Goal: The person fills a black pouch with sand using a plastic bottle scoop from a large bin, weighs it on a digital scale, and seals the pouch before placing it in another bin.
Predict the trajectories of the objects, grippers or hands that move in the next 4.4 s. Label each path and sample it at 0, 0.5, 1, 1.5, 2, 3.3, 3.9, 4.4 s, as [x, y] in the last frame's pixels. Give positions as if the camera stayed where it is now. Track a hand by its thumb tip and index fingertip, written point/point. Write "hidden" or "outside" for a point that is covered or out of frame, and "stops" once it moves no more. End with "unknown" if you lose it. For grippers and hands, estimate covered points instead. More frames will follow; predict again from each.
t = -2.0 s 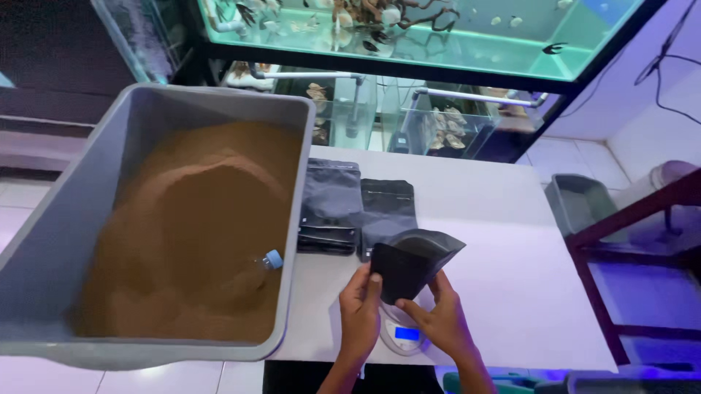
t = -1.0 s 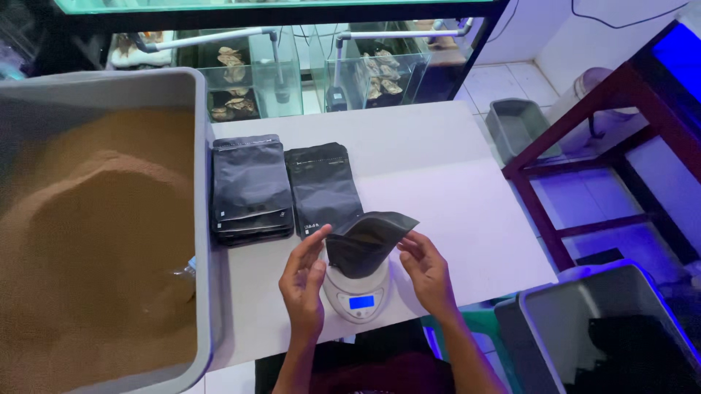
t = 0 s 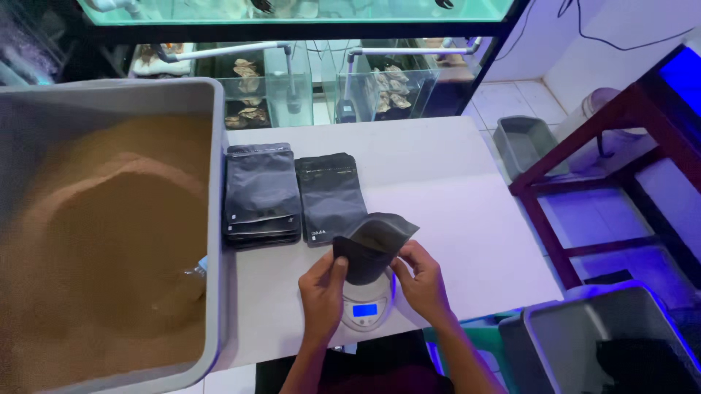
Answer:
black stand-up pouch: [372, 247] [314, 225] [270, 229] [247, 231] [241, 234] [361, 241] [369, 247] [367, 249]
left hand: [343, 259]/[348, 242] [285, 249]/[288, 230] [263, 262]/[244, 241] [255, 264]/[237, 241] [252, 265]/[237, 243] [323, 255]/[338, 244] [335, 266]/[333, 234] [330, 266]/[332, 231]
right hand: [392, 258]/[387, 255] [344, 272]/[367, 214] [318, 260]/[324, 196] [296, 256]/[292, 186] [290, 261]/[280, 184] [355, 279]/[368, 242] [384, 270]/[393, 235] [398, 266]/[406, 234]

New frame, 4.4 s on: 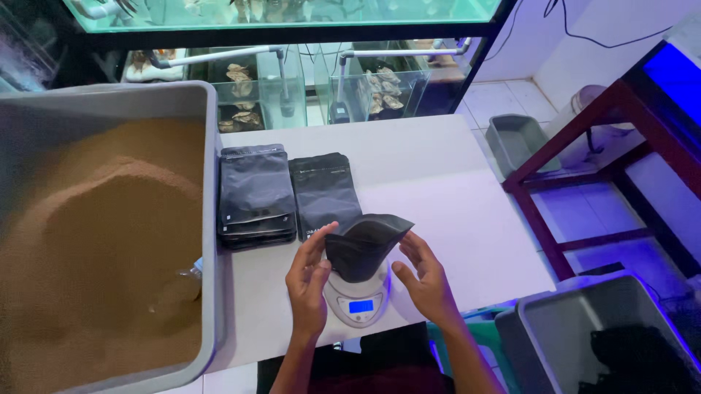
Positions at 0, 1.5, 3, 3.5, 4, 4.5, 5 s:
black stand-up pouch: [364, 246] [263, 235] [235, 239] [245, 237] [323, 230] [376, 241] [367, 247]
left hand: [327, 263]/[329, 229] [257, 272]/[245, 248] [250, 272]/[238, 248] [245, 272]/[234, 244] [289, 253]/[305, 254] [339, 254]/[350, 237] [332, 258]/[335, 228]
right hand: [394, 262]/[402, 231] [321, 280]/[345, 212] [296, 267]/[297, 194] [308, 267]/[316, 203] [330, 282]/[343, 236] [358, 282]/[376, 247] [400, 258]/[398, 227]

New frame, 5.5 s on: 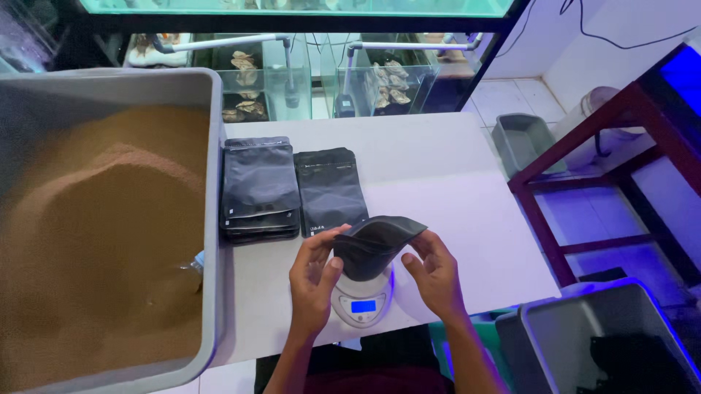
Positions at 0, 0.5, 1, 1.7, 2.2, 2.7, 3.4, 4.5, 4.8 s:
black stand-up pouch: [373, 246] [397, 237] [465, 253] [471, 271] [473, 276] [476, 277] [474, 279] stops
left hand: [339, 258]/[339, 234] [366, 236]/[365, 233] [437, 243]/[439, 240] [454, 262]/[462, 240] [476, 269]/[476, 261] [488, 269]/[488, 263] [481, 271]/[480, 267] [483, 278]/[484, 272] [485, 272]/[485, 266]
right hand: [402, 253]/[405, 228] [423, 242]/[421, 235] [491, 263]/[487, 260] [485, 278]/[500, 254] [485, 268]/[490, 263] [485, 270]/[493, 264] [490, 271]/[498, 271] [483, 284]/[497, 265] [485, 275]/[490, 269]

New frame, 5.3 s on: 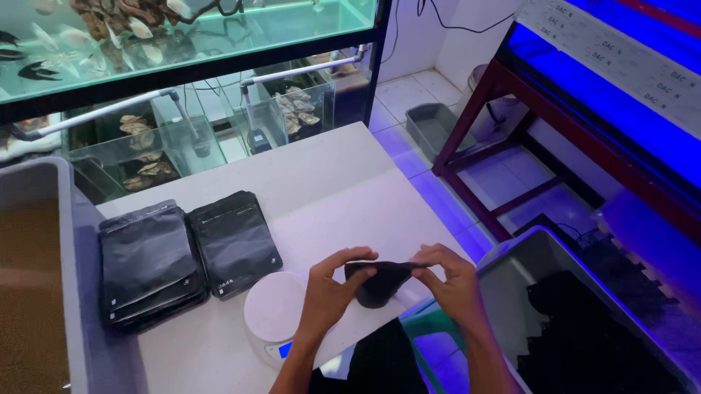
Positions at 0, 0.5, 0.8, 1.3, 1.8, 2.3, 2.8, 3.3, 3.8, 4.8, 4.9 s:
black stand-up pouch: [382, 280] [401, 278] [477, 286] [577, 299] [564, 292] [550, 299] [552, 298] [602, 293] [593, 307] hidden hidden
left hand: [372, 272]/[375, 255] [395, 282]/[398, 265] [474, 291]/[477, 270] [594, 301]/[527, 263] [531, 281]/[521, 292] [541, 269]/[529, 283] [542, 274]/[538, 289] [598, 286]/[592, 265] [457, 288]/[461, 282] [238, 317]/[238, 298] [236, 318]/[235, 299]
right hand: [410, 269]/[413, 264] [423, 268]/[425, 264] [503, 289]/[502, 280] [615, 298]/[610, 291] [598, 293]/[594, 287] [570, 300]/[564, 298] [569, 303]/[564, 300] [597, 300]/[616, 279] [488, 277]/[493, 255] [279, 269]/[252, 258] [279, 270]/[252, 257]

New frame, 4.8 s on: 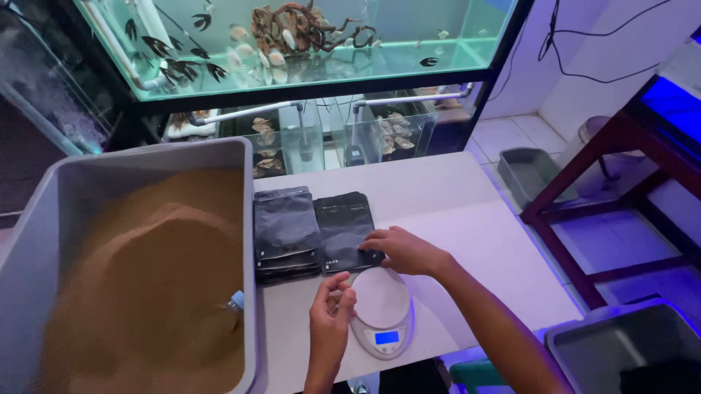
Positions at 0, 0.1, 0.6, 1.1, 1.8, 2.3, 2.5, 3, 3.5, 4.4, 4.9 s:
black stand-up pouch: [347, 232] [346, 232] [361, 227] [346, 242] [335, 256] [325, 263] [327, 267] [324, 282] [329, 255] [372, 255] [379, 239]
left hand: [351, 291]/[350, 276] [349, 291]/[348, 276] [346, 288]/[339, 271] [350, 277]/[348, 282] [376, 297]/[363, 261] [375, 293]/[364, 257] [378, 287]/[361, 257] [379, 296]/[364, 255] [384, 271]/[383, 286] [326, 244]/[320, 236] [321, 247]/[316, 259]
right hand: [380, 264]/[359, 249] [381, 264]/[360, 247] [403, 211]/[391, 209] [384, 247]/[393, 219] [376, 306]/[370, 270] [377, 290]/[377, 281] [382, 287]/[380, 280] [401, 280]/[386, 273] [396, 300]/[391, 267] [414, 285]/[398, 266] [439, 247]/[412, 236]

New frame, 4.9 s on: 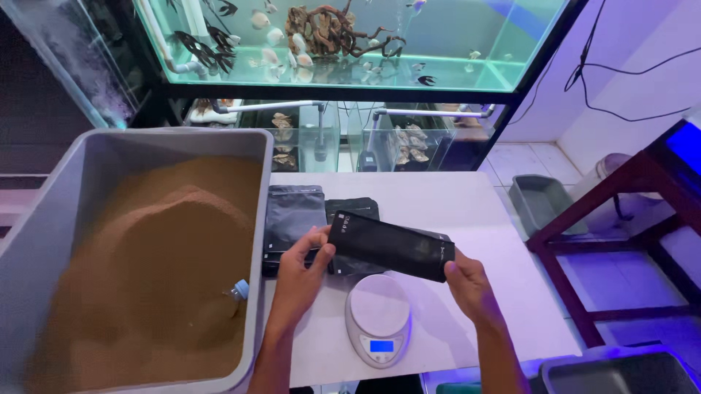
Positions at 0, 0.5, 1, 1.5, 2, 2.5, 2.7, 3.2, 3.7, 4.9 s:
black stand-up pouch: [391, 246] [382, 240] [397, 237] [379, 254] [317, 223] [109, 257] [95, 277] [98, 284] [134, 287] [118, 289]
clear plastic bottle scoop with blue cap: [223, 301] [223, 301] [223, 301] [223, 301] [223, 301] [223, 301] [220, 299] [224, 288] [160, 213] [201, 248]
left hand: [331, 246]/[325, 257] [329, 237]/[329, 238] [352, 245]/[322, 214] [404, 272]/[380, 210] [348, 221]/[286, 171] [152, 256]/[69, 191] [138, 284]/[66, 222] [133, 297]/[71, 244] [170, 313]/[117, 245] [153, 306]/[94, 245]
right hand: [448, 262]/[422, 248] [428, 253]/[411, 242] [433, 250]/[432, 254] [430, 286]/[445, 222] [341, 296]/[328, 215] [218, 294]/[214, 273] [231, 300]/[229, 300] [232, 299]/[239, 286] [188, 219]/[171, 194] [210, 246]/[217, 235]

